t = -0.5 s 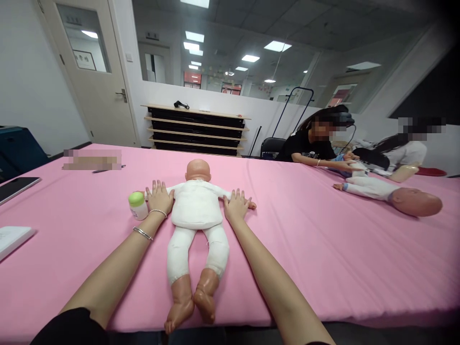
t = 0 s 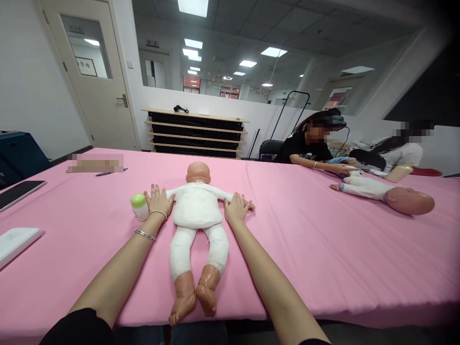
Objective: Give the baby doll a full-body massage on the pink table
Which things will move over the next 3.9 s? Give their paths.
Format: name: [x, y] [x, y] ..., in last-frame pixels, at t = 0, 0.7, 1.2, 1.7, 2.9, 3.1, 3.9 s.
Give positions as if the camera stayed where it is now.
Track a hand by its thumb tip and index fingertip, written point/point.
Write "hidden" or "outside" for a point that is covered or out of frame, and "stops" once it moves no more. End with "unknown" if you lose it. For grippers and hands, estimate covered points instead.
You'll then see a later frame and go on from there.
left hand: [174, 194]/[165, 188] [190, 271]/[203, 267] [183, 279]/[195, 273] [185, 275]/[196, 258] [190, 223]/[187, 205] [175, 218]/[177, 209] [170, 202]/[165, 190]
right hand: [226, 198]/[234, 192] [219, 257]/[205, 258] [218, 289]/[201, 270] [214, 286]/[198, 266] [196, 221]/[193, 205] [220, 205]/[221, 205] [234, 207]/[240, 193]

